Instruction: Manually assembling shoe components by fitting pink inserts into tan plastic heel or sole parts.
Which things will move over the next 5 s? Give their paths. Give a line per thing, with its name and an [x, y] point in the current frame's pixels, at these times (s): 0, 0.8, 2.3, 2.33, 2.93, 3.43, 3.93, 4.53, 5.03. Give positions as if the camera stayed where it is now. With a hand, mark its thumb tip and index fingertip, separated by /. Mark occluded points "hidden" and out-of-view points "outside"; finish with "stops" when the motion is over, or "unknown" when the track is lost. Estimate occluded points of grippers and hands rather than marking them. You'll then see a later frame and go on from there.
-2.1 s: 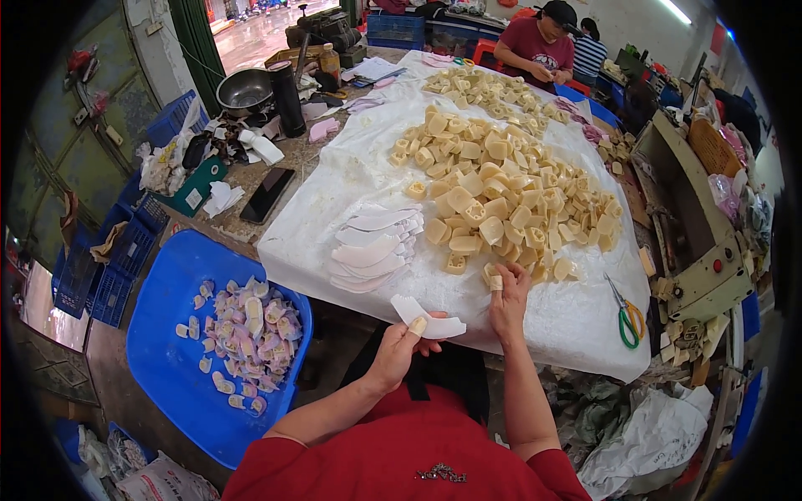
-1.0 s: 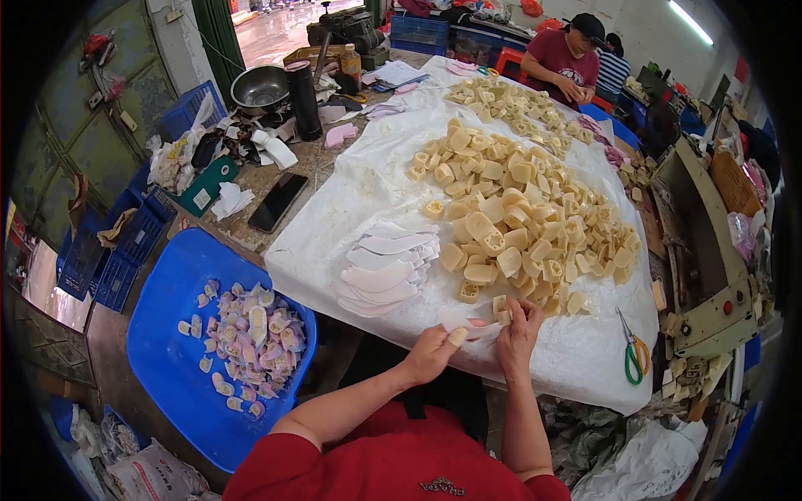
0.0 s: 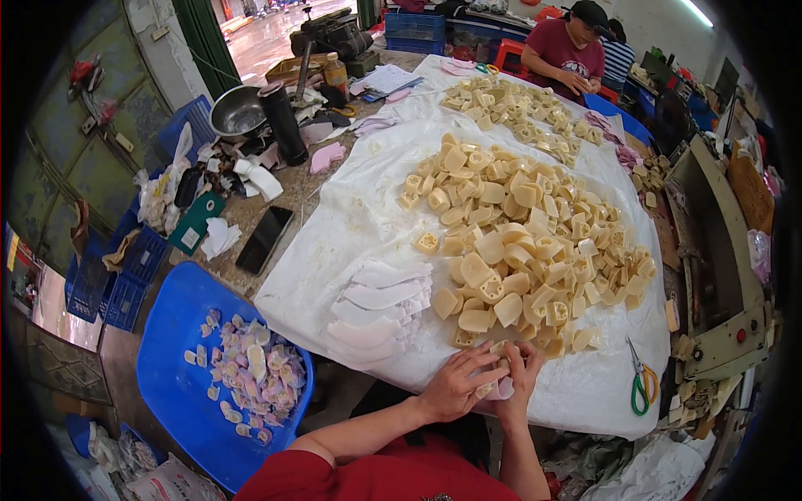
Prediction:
tan plastic heel block: [501, 352] [501, 358] [478, 384] [473, 386] [536, 373] [541, 366] [525, 382] [473, 394] [471, 384]
curved pink and white strip: [500, 383] [486, 388] hidden hidden [508, 360] [519, 354] [454, 356] [452, 370] [450, 371]
left hand: [487, 385]/[506, 369] [478, 384]/[493, 367] [480, 377]/[478, 370] [473, 377]/[470, 368] [504, 355]/[512, 347] [520, 366]/[529, 355] [449, 356]/[468, 348] [448, 377]/[476, 367] [450, 382]/[471, 364]
right hand: [497, 367]/[507, 345] [488, 377]/[499, 354] [489, 378]/[467, 368] [483, 375]/[460, 366] [536, 382]/[540, 366] [538, 378]/[549, 364] [520, 391]/[535, 373] [473, 395]/[485, 389] [474, 386]/[486, 378]

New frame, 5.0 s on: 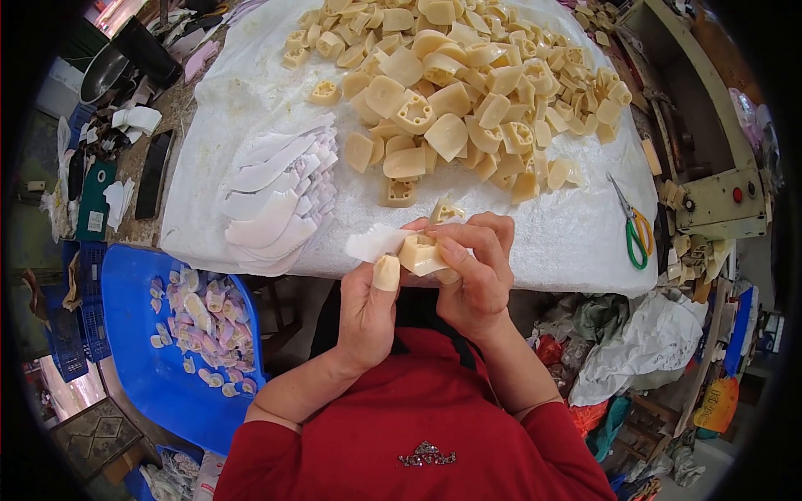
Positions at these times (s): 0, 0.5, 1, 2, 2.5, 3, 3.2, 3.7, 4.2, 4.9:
tan plastic heel block: [422, 254] [422, 239] [434, 247] [398, 243] [435, 278] [436, 260] [441, 282] [427, 262] [443, 262] [442, 264]
curved pink and white strip: [387, 242] [398, 237] [419, 248] [420, 226] [452, 267] [442, 266] [447, 289] [420, 252] [432, 260] [424, 265]
left hand: [389, 259]/[417, 225] [387, 248]/[399, 232] [412, 259]/[416, 231] [388, 261]/[390, 255] [425, 291]/[423, 288] [415, 270]/[420, 267] [423, 287]/[417, 284] [424, 258]/[413, 247] [442, 268]/[433, 262] [422, 282]/[432, 235]
right hand: [429, 255]/[441, 240] [446, 260]/[438, 243] [440, 259]/[438, 246] [433, 276]/[441, 258] [484, 274]/[461, 265] [459, 259]/[435, 253] [452, 279]/[435, 256] [463, 239]/[446, 219] [438, 263]/[443, 255] [442, 280]/[450, 237]

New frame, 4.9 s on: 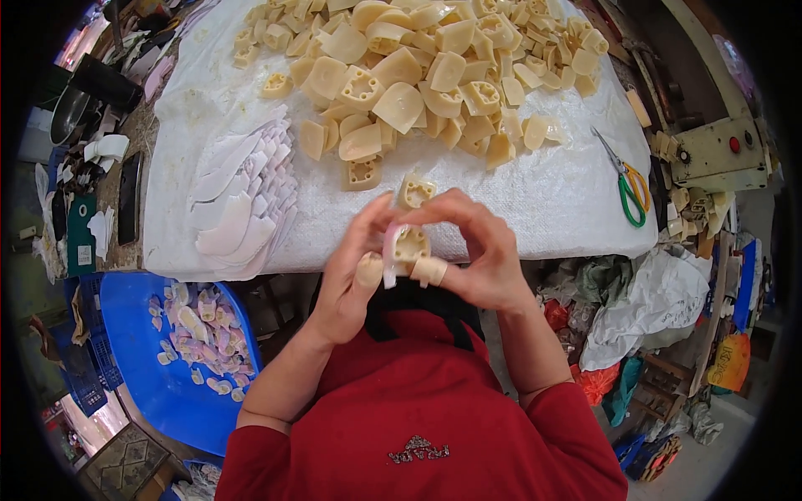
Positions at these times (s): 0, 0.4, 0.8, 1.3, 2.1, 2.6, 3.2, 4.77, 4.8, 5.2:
tan plastic heel block: [410, 247] [406, 265] [408, 265] [393, 241] [397, 247] [396, 250] [395, 252] hidden hidden hidden
curved pink and white strip: [391, 250] [401, 245] [393, 248] [385, 227] [396, 229] [400, 229] [396, 227] hidden hidden hidden
tan plastic heel block: [416, 193] [416, 193] [416, 193] [416, 193] [416, 193] [416, 193] [416, 193] [432, 188] [432, 187] [469, 190]
curved pink and white strip: [227, 229] [227, 229] [227, 229] [227, 229] [227, 229] [227, 229] [227, 229] [340, 219] [341, 218] [349, 216]
left hand: [387, 269]/[396, 216] [376, 262]/[402, 211] [392, 263]/[388, 205] [372, 245]/[378, 191] [399, 267]/[387, 219] [411, 262]/[390, 229] [418, 248]/[379, 233] [330, 234]/[359, 212] [326, 232]/[355, 208] [334, 222]/[359, 193]
right hand: [415, 264]/[415, 217] [431, 236]/[398, 224] [396, 246]/[379, 242] [413, 236]/[387, 204] [422, 210]/[401, 220] [422, 218]/[400, 230] [407, 231]/[389, 215] [435, 212]/[418, 186] [438, 210]/[425, 183] [482, 204]/[478, 177]

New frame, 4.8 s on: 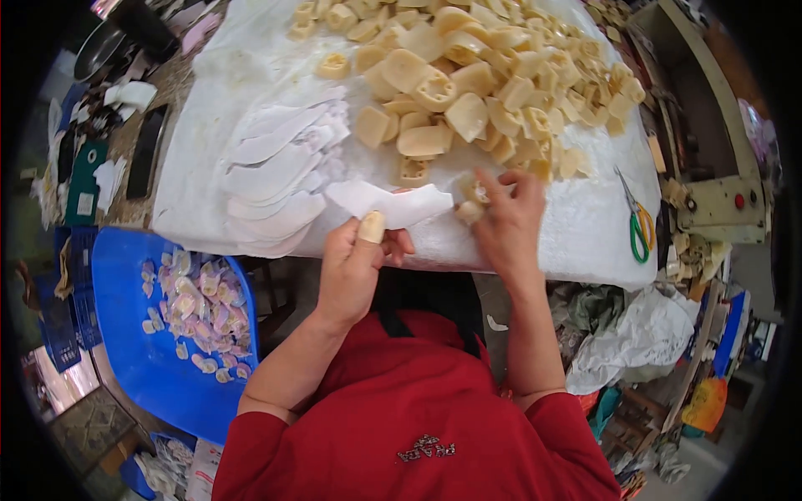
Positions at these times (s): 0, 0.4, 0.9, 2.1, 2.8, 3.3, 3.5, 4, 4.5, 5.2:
tan plastic heel block: [474, 190] [507, 200] [454, 240] [434, 224] [434, 255] [405, 222] [434, 248] [455, 252] [453, 269] [455, 238]
curved pink and white strip: [390, 204] [397, 203] [400, 206] [413, 231] [422, 214] [429, 201] [459, 231] [434, 268] [457, 284] [438, 239]
left hand: [376, 215]/[405, 196] [385, 207]/[409, 183] [401, 226]/[432, 203] [412, 240]/[418, 216] [439, 257]/[422, 253] [395, 238]/[394, 233] [419, 255]/[422, 254] [438, 275]/[443, 270] [432, 273]/[427, 274] [448, 245]/[442, 235]
right hand: [475, 213]/[469, 185] [515, 215]/[517, 190] [447, 242]/[471, 227] [448, 246]/[443, 232] [443, 270]/[436, 258] [446, 266]/[455, 240] [474, 255]/[462, 239] [481, 259]/[460, 247] [455, 271]/[443, 235] [451, 240]/[452, 229]

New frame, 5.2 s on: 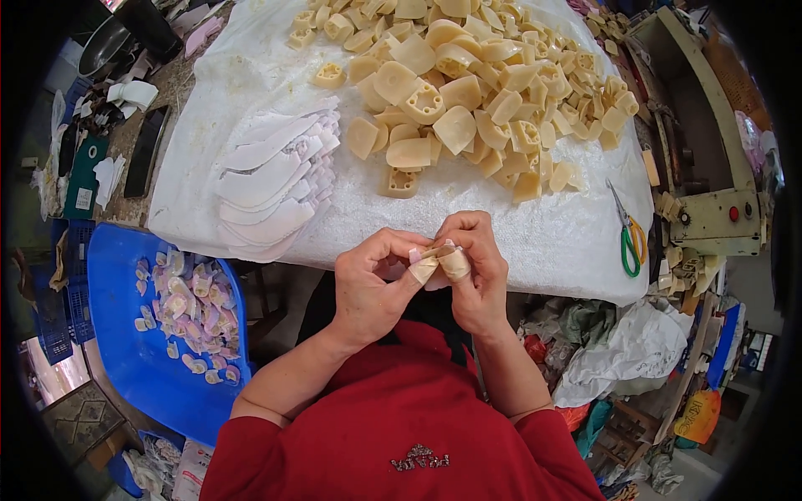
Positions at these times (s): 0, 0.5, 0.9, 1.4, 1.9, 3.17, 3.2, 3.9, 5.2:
tan plastic heel block: [436, 256] [430, 262] [434, 270] [430, 284] [413, 266] [422, 268] [419, 268] [421, 258] hidden
curved pink and white strip: [421, 256] [435, 276] [413, 271] [423, 263] [409, 245] [410, 285] [411, 285] [429, 237] hidden
left hand: [429, 262]/[424, 252] [420, 272]/[421, 269] [407, 282]/[416, 220] [406, 272]/[421, 220] [400, 251]/[408, 210] [412, 285]/[426, 244] [412, 284]/[425, 245] [430, 264]/[410, 246] [265, 237]/[237, 212]
right hand: [432, 257]/[434, 246] [488, 263]/[468, 238] [431, 289]/[449, 229] [439, 251]/[414, 243] [426, 268]/[403, 235] [431, 251]/[431, 249] [427, 250]/[429, 245] [444, 237]/[423, 232] [321, 187]/[304, 180]

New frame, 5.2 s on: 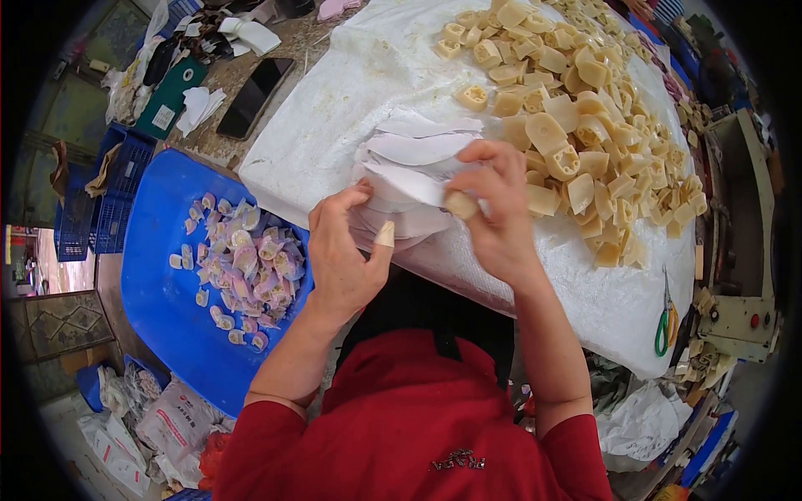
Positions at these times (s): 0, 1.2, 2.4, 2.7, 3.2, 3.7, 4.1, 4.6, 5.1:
curved pink and white strip: hidden [410, 147] [495, 130] [508, 257] [506, 250] [508, 254] [513, 264] [530, 267] [520, 270]
bunch of curved white strips: [407, 185] [415, 130] [426, 127] stops
tan plastic heel block: hidden hidden hidden hidden [601, 253] [602, 287] [594, 295] [551, 305] [547, 306]
left hand: [382, 227]/[367, 194] [413, 225]/[421, 198] [416, 237]/[413, 189] [489, 269]/[512, 248] [506, 253]/[518, 231] [500, 250]/[524, 245] [506, 258]/[521, 249] [522, 279]/[541, 269] [510, 287]/[528, 277]
right hand: [460, 201]/[452, 190] [446, 169]/[442, 160] [533, 167]/[528, 157] [522, 277]/[528, 265] [588, 270]/[607, 261] [597, 296]/[598, 284] [598, 314]/[602, 288] [542, 305]/[577, 302] [538, 303]/[568, 302]

